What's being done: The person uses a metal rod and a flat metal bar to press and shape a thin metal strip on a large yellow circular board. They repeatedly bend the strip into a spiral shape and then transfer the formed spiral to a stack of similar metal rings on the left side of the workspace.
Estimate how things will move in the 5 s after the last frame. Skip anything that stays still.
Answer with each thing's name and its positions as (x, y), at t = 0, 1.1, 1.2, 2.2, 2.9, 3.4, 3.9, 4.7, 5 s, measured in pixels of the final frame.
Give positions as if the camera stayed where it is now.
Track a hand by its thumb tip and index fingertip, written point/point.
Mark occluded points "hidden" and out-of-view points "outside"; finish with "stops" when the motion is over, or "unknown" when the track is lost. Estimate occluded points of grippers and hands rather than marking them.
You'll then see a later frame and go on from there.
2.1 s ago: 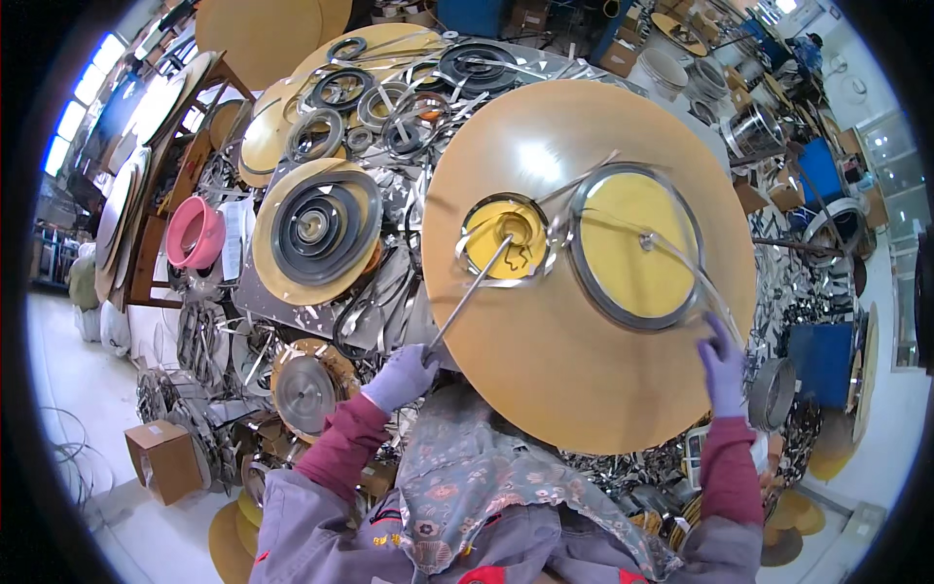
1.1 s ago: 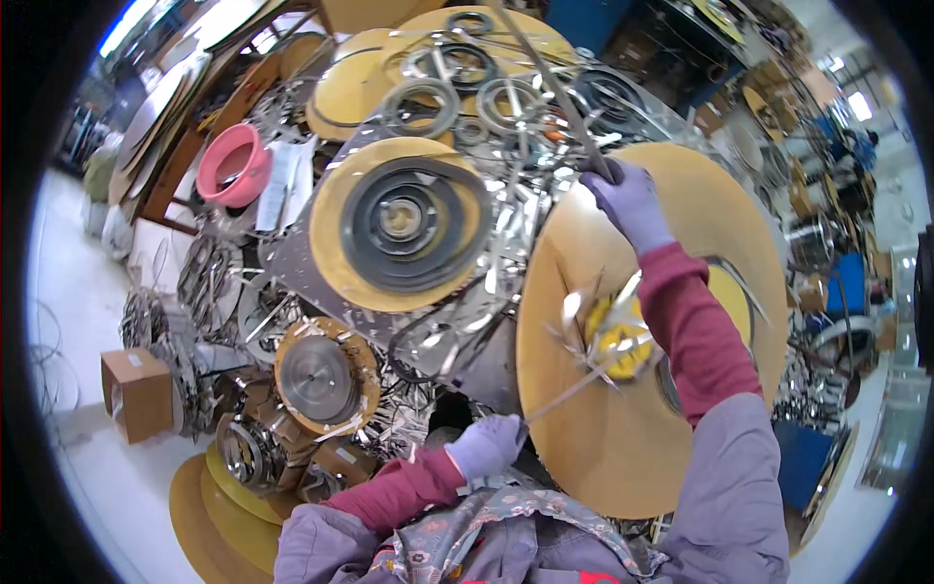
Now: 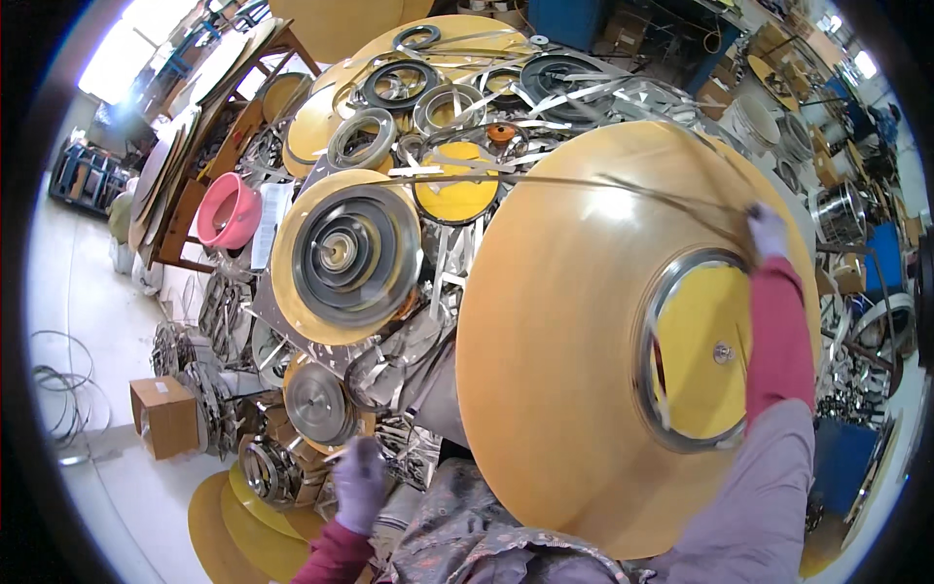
thin metal rod: (339, 454) (310, 358) stops
long flat metal bar: (686, 207) (832, 368) (812, 341) (815, 343) (844, 324) (865, 309) (817, 480) (823, 170) (798, 319)
thin bent metal strip: hidden (758, 452) (758, 452) (680, 471) (692, 451) (649, 460) (539, 408) (569, 377) (551, 333)
left hand: (374, 450)/(371, 441) (611, 371)/(621, 336) (617, 373)/(627, 339) (619, 344)/(628, 314) (607, 342)/(623, 310) (542, 411)/(559, 373) (500, 364)/(523, 330) (565, 331)/(555, 295) (629, 340)/(622, 318)
right hand: (753, 223)/(753, 211) (814, 364)/(802, 341) (777, 334)/(765, 314) (792, 381)/(789, 364) (790, 375)/(788, 360) (837, 291)/(832, 286) (727, 495)/(724, 482) (767, 201)/(767, 196) (779, 365)/(791, 339)

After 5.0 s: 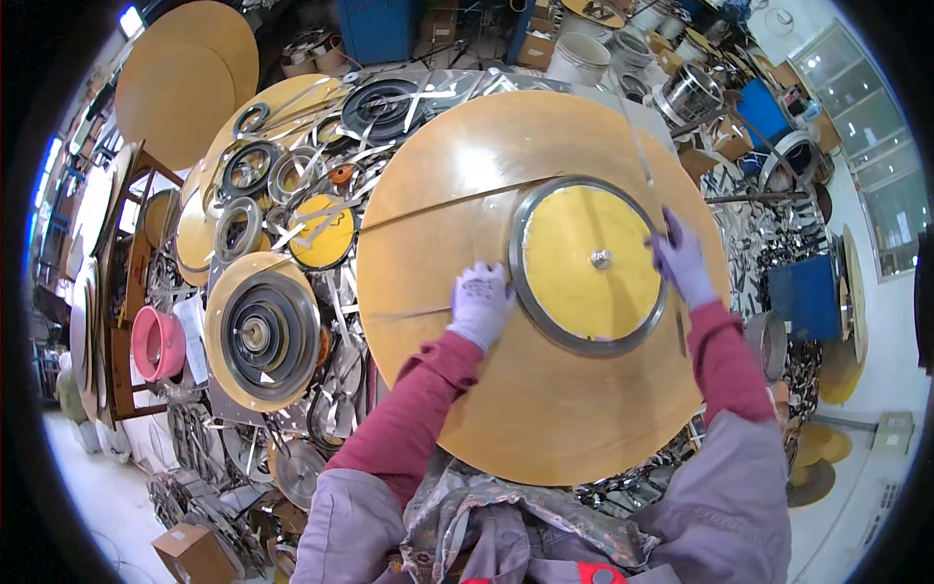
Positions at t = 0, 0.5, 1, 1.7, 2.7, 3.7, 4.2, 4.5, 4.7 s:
long flat metal bar: (654, 197) (664, 315) (668, 303) (659, 280) (362, 394) (379, 369) (434, 383) (475, 369) (526, 434)
short thin metal strip: hidden hidden hidden hidden hidden hidden hidden (397, 383) (442, 366)
left hand: (511, 289)/(497, 275) (507, 340)/(502, 313) (499, 352)/(490, 318) (444, 439)/(439, 405) (354, 446)/(346, 436) (329, 442)/(326, 426) (391, 402)/(385, 401) (409, 408)/(404, 393) (457, 419)/(460, 400)
right hand: (655, 241)/(658, 215) (667, 373)/(667, 362) (665, 354)/(657, 346) (660, 347)/(665, 330) (454, 432)/(434, 409) (472, 432)/(459, 406) (516, 452)/(508, 427) (573, 453)/(563, 427) (627, 477)/(608, 457)

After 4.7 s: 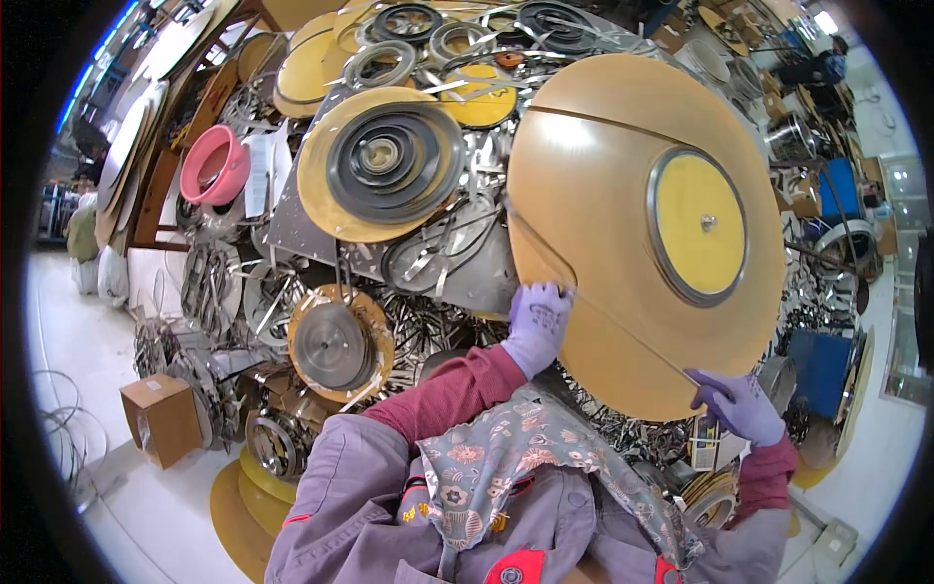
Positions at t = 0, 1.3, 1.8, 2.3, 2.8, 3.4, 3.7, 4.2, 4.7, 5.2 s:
long flat metal bar: (630, 336) (697, 183) (684, 191) (624, 221) (629, 253) (668, 254) (690, 257) (693, 179) stops
short thin metal strip: (558, 255) (640, 162) hidden hidden hidden hidden hidden hidden hidden hidden
bunch of curved metal strips: hidden hidden hidden (415, 257) (445, 231) (587, 229) (599, 246) (591, 219) (576, 219) (582, 228)
left hand: (554, 311)/(562, 294) (628, 182)/(625, 178) (552, 227)/(554, 219) (488, 245)/(476, 237) (486, 231)/(485, 228) (575, 265)/(576, 263) (587, 258)/(591, 249) (578, 238)/(583, 218) (561, 243)/(567, 220) (560, 262)/(566, 240)
right hand: (709, 397)/(695, 376) (698, 246)/(702, 235) (697, 261)/(700, 245) (659, 319)/(662, 294) (657, 358)/(661, 333) (674, 362)/(681, 338) (683, 357)/(691, 337) (689, 239)/(696, 228) stops

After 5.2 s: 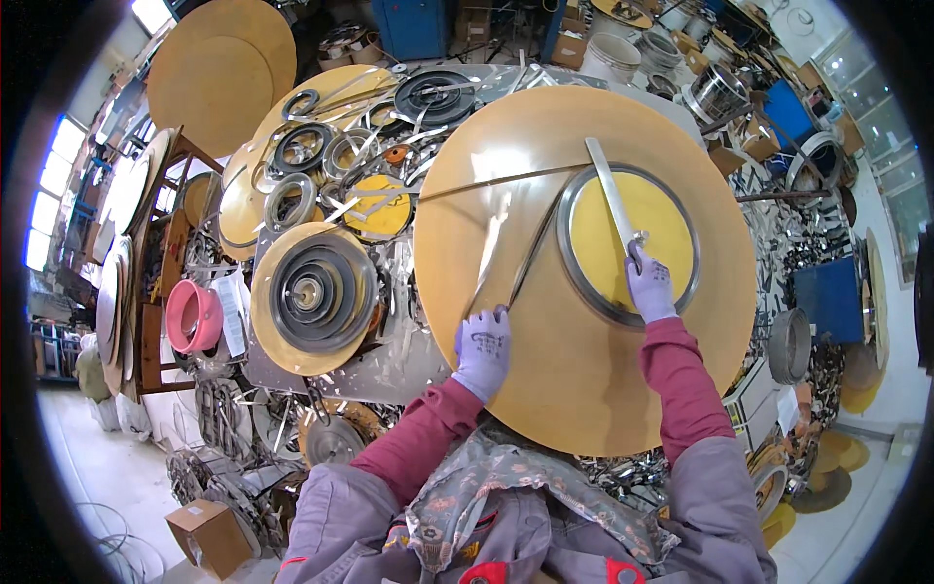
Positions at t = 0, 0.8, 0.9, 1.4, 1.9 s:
bunch of curved metal strips: (511, 296) (522, 270) (538, 266) (535, 245) (562, 227)
left hand: (498, 338)/(498, 315) (509, 309)/(508, 285) (525, 303)/(525, 282) (515, 265)/(516, 253) (518, 290)/(518, 279)

